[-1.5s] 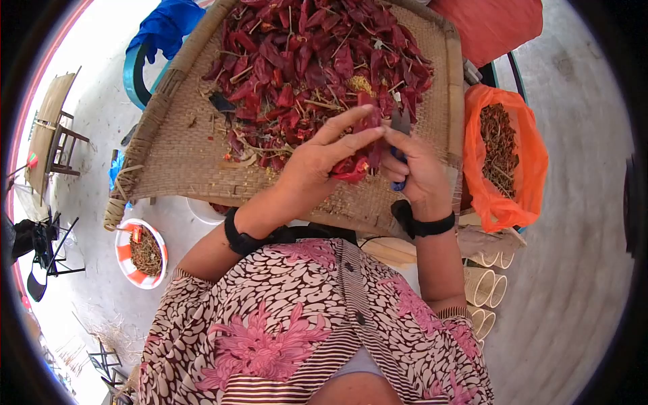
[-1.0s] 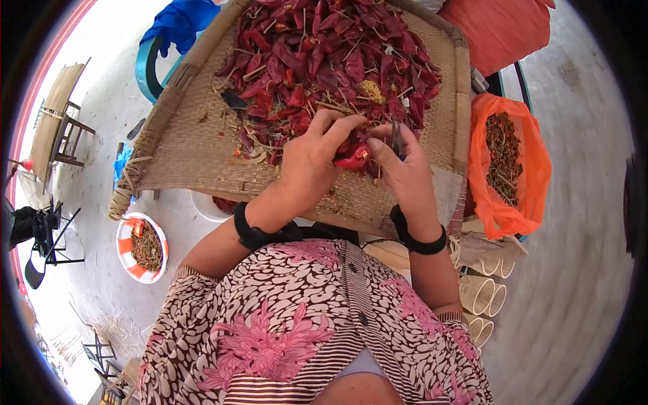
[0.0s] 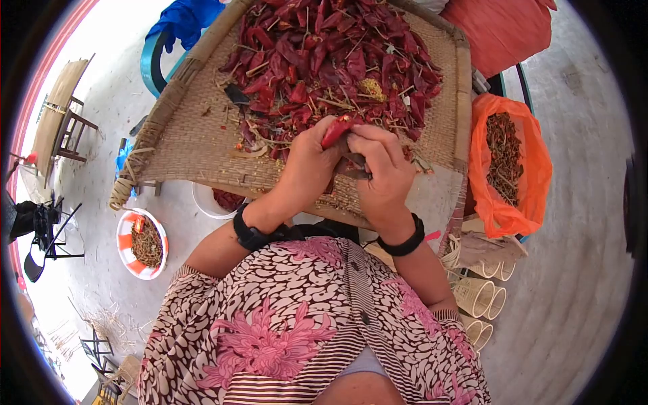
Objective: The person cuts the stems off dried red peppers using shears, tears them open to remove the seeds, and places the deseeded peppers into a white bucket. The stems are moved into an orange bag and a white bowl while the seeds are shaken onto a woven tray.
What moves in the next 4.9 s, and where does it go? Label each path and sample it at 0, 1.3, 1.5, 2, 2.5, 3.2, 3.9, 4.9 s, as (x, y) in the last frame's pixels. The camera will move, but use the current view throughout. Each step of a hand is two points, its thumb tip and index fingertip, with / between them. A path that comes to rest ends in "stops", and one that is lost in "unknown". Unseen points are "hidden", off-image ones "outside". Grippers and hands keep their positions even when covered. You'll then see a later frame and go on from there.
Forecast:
blue-handled shears: (356, 164) (353, 167) (395, 153) (538, 179) (386, 137) (392, 146) (373, 154) (423, 109)
bunch of dried red peppers: (337, 134) (331, 142) (333, 156) (288, 127) (307, 127) (330, 136) (333, 142) (320, 141)
left hand: (355, 131)/(356, 129) (356, 153)/(355, 153) (354, 173)/(357, 171) (316, 133)/(316, 129) (336, 132)/(330, 129) (362, 150)/(359, 141) (350, 157)/(348, 145) (344, 155)/(342, 142)
right hand: (363, 153)/(354, 138) (365, 148)/(362, 137) (379, 150)/(374, 140) (525, 163)/(528, 158) (375, 138)/(388, 140) (370, 145)/(370, 138) (350, 153)/(359, 139) (414, 113)/(425, 107)

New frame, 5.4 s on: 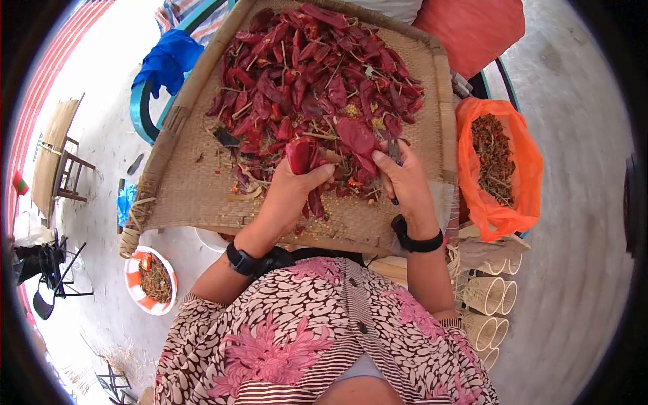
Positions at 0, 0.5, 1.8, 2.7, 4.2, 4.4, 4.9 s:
blue-handled shears: (394, 155) (377, 182) (365, 189) (527, 184) (358, 197) (371, 190) (337, 183)
bunch of dried red peppers: (303, 160) (294, 156) (302, 179) (180, 256) hidden hidden hidden
dried red pepper: (357, 139) (347, 152) (337, 186) hidden hidden hidden hidden
dried red pepper: hidden hidden hidden hidden (324, 162) (320, 165) (298, 174)
left hand: (331, 169)/(333, 155) (330, 163)/(325, 146) (325, 185)/(329, 173) (193, 269)/(193, 254) (339, 168)/(339, 143) (330, 176)/(331, 150) (319, 194)/(311, 155)
right hand: (376, 152)/(377, 152) (356, 177)/(363, 171) (362, 172)/(359, 168) (521, 175)/(525, 170) (336, 189)/(343, 179) (344, 184)/(356, 166) (326, 198)/(337, 175)

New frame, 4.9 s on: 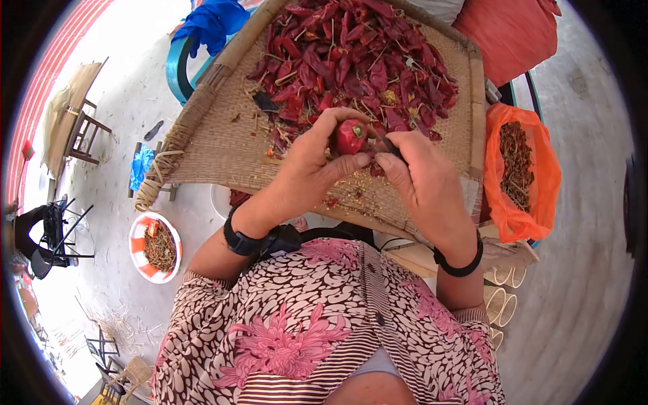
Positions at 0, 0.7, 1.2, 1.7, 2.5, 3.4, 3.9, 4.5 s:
blue-handled shears: (391, 149) (377, 154) (389, 159) (401, 165) (404, 173) (395, 190) (398, 195) (388, 169)
dried red pepper: (350, 137) (354, 148) (347, 154) (342, 151) (365, 164) (358, 170) (342, 165) (357, 180)
left hand: (369, 159)/(365, 121) (357, 161)/(363, 134) (354, 164)/(354, 139) (352, 165)/(353, 132) (363, 172)/(368, 151) (359, 172)/(362, 167) (339, 164)/(344, 160) (362, 177)/(350, 174)
right hand: (380, 161)/(391, 142) (376, 165)/(389, 157) (410, 135)/(407, 134) (381, 170)/(390, 140) (403, 188)/(404, 170) (387, 176)/(386, 196) (386, 204)/(378, 208) (374, 171)/(370, 160)

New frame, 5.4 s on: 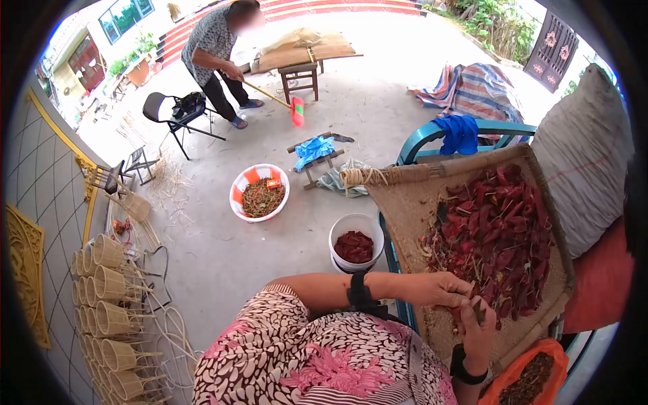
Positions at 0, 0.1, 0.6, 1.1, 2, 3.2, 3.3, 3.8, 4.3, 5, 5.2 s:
blue-handled shears: (478, 312) (483, 321) (552, 360) (535, 340) (495, 298) (503, 329) (505, 333) (534, 391) (507, 309) (503, 317) (494, 312)
dried red pepper: (458, 309) (457, 316) (419, 302) hidden hidden hidden hidden hidden hidden hidden hidden
dried red pepper: hidden hidden hidden hidden (481, 289) (479, 324) (481, 326) (458, 314) (437, 304) (459, 302) (465, 302)
left hand: (469, 303)/(455, 310) (470, 307)/(454, 316) (422, 301)/(423, 306) (354, 246)/(356, 246) (466, 296)/(491, 283) (480, 331)/(481, 327) (482, 334)/(482, 329) (457, 321)/(464, 315) (443, 316)/(445, 310) (461, 306)/(486, 290) (469, 314)/(492, 294)
right hand: (466, 304)/(467, 320) (472, 312)/(468, 327) (551, 347)/(556, 340) (521, 353)/(525, 346) (486, 293)/(489, 292) (505, 321)/(498, 319) (507, 324)/(499, 325) (536, 382)/(543, 378) (508, 313)/(513, 317) (495, 309)/(494, 310) (485, 302)/(488, 300)

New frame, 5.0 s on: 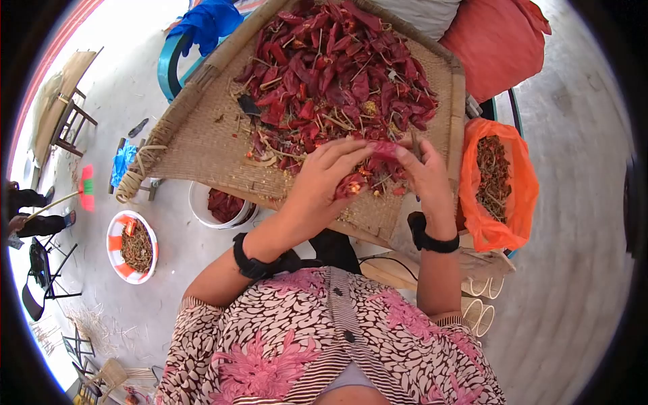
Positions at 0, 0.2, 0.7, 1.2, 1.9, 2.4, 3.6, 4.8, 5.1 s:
blue-handled shears: (417, 150) (404, 162) (415, 187) (407, 168) (503, 181) hidden (376, 165) (372, 162) (358, 167)
dried red pepper: (350, 186) (359, 180) (360, 180) (346, 180) (344, 188) (321, 172) (298, 147) (308, 178) (303, 180)
dried red pepper: (383, 150) (378, 164) (382, 170) (372, 176) hidden hidden hidden hidden hidden
dried red pepper: hidden hidden hidden hidden hidden hidden (343, 159) (329, 176) (326, 178)
left hand: (358, 186)/(372, 148) (376, 186)/(383, 146) (384, 185)/(382, 155) (373, 189)/(373, 183) (344, 198)/(351, 182) (336, 176)/(335, 162) (328, 153)/(319, 129) (340, 188)/(334, 176) (332, 197)/(327, 181)
right hand: (400, 150)/(399, 150) (384, 163)/(384, 153) (389, 168)/(395, 160) (394, 156)/(390, 157) (481, 155)/(479, 156) (451, 164)/(451, 153) (359, 160)/(356, 155) (355, 153)/(346, 159) (351, 156)/(342, 159)

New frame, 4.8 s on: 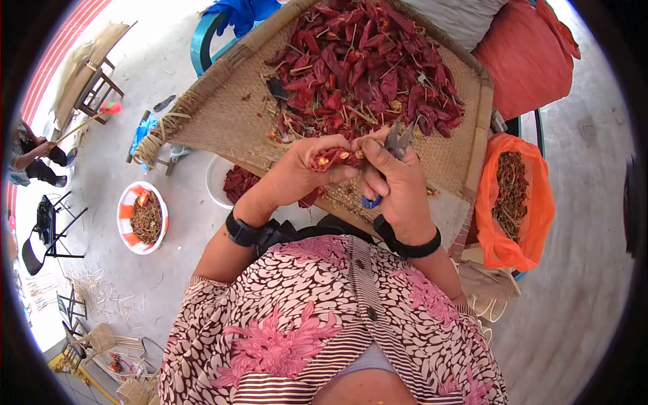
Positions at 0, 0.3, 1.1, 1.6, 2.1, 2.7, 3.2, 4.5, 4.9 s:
blue-handled shears: (392, 152) (377, 157) (394, 146) (436, 167) (530, 204) (472, 170) (407, 141) (409, 161) (399, 160)
dried red pepper: (326, 160) (321, 163) (327, 152) (315, 175) (270, 179) (221, 165) hidden hidden hidden
dried red pepper: (347, 160) (344, 164) (348, 153) (337, 183) (292, 187) hidden hidden hidden hidden
left hand: (356, 175)/(352, 162) (348, 183)/(345, 167) (356, 166)/(351, 160) (340, 202)/(344, 186) (297, 208)/(301, 185) (233, 170)/(224, 158) (275, 231)/(282, 223) (361, 149)/(363, 133) (364, 155)/(367, 135)
right hand: (376, 140)/(366, 145) (372, 145)/(363, 146) (372, 132)/(365, 140) (453, 129)/(442, 130) (524, 201)/(530, 197) (443, 157)/(442, 148) (404, 144)/(408, 136) (382, 154)/(386, 142) (373, 149)/(376, 139)

